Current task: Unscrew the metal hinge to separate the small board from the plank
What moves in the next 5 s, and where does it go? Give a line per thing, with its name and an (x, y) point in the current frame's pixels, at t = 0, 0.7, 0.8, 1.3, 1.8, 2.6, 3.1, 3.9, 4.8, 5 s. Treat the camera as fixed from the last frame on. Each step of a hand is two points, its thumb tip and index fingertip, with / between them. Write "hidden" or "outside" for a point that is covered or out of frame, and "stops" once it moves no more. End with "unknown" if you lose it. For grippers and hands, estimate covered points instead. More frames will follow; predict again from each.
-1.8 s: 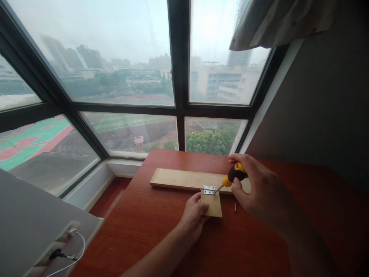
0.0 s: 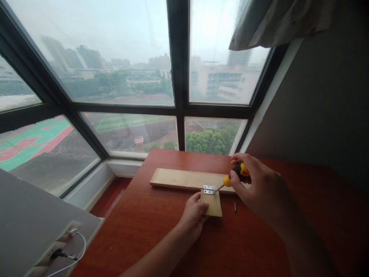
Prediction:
yellow and black screwdriver: (230, 178) (229, 178) (230, 177) (229, 177) (230, 176) (231, 170) (217, 182) (243, 203) (272, 220) (263, 207)
small wooden board: (212, 204) (212, 204) (211, 204) (211, 204) (211, 204) (211, 205) (211, 205) (212, 205) (215, 217) (214, 213)
metal screw: (214, 192) (214, 192) (214, 192) (214, 192) (214, 192) (213, 190) (222, 195) (236, 203) (236, 208) (236, 208)
left hand: (210, 207)/(210, 193) (211, 207)/(210, 193) (211, 207)/(210, 193) (210, 208)/(210, 193) (211, 207)/(210, 194) (211, 207)/(209, 194) (211, 207)/(209, 194) (212, 209)/(211, 194) (213, 208)/(217, 198) (208, 205)/(214, 191)
right hand: (234, 171)/(232, 159) (233, 176)/(232, 156) (230, 173)/(233, 155) (230, 172)/(233, 157) (230, 171)/(232, 156) (225, 171)/(222, 169) (216, 185)/(212, 183) (241, 205)/(236, 203) (256, 201)/(246, 181) (261, 181)/(261, 165)

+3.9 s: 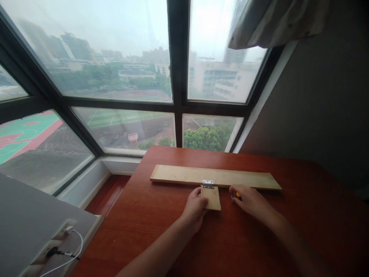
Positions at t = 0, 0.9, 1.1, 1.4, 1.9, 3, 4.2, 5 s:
yellow and black screwdriver: (238, 195) (265, 209) (258, 198) (255, 188) (226, 166) (219, 165) (213, 164) (214, 166)
small wooden board: (210, 199) (213, 210) (213, 206) (206, 206) stops
left hand: (210, 202)/(209, 189) (211, 201)/(215, 192) (206, 198)/(212, 185) (198, 194)/(203, 184) (200, 181)/(201, 172) (204, 186)/(200, 171) stops
right hand: (237, 198)/(232, 196) (252, 193)/(242, 175) (256, 175)/(256, 160) (255, 162)/(253, 160) (232, 152)/(232, 152) (221, 154)/(223, 153) (213, 155)/(213, 152) (213, 156)/(214, 155)

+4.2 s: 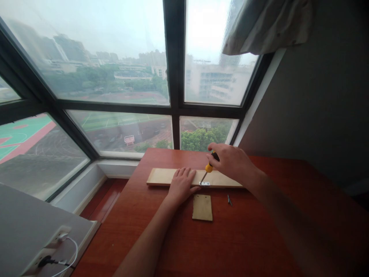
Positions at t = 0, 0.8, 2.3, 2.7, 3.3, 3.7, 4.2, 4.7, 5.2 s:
right hand: (210, 156)/(210, 154) (209, 158)/(211, 157) (210, 160)/(207, 155) (210, 159)/(207, 151) (210, 163)/(205, 150) (209, 159)/(205, 145) (209, 160)/(205, 148) (206, 160)/(203, 150) (207, 159)/(206, 151)

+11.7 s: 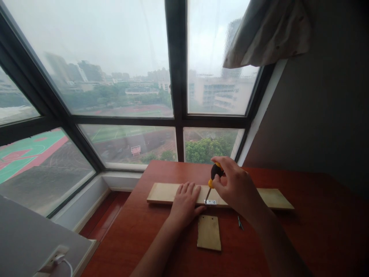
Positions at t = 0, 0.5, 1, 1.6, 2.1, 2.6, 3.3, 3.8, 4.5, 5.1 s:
yellow and black screwdriver: (213, 181) (218, 179) (222, 179) (221, 181) (221, 184) (223, 184) (225, 184) (224, 182) (224, 185) (223, 185)
right hand: (218, 175)/(211, 161) (224, 172)/(217, 158) (227, 171)/(221, 158) (219, 171)/(223, 164) (213, 172)/(224, 171) (222, 173)/(224, 166) (219, 172)/(233, 174) (223, 170)/(226, 165) (222, 174)/(223, 168) (223, 175)/(221, 167)

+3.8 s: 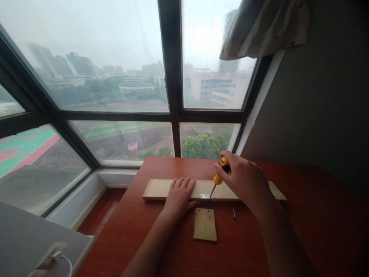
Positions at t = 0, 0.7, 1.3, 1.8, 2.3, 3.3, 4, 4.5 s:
right hand: (219, 165)/(222, 159) (217, 168)/(218, 163) (218, 170)/(216, 162) (218, 169)/(217, 161) (219, 170)/(215, 157) (218, 163)/(215, 153) stops

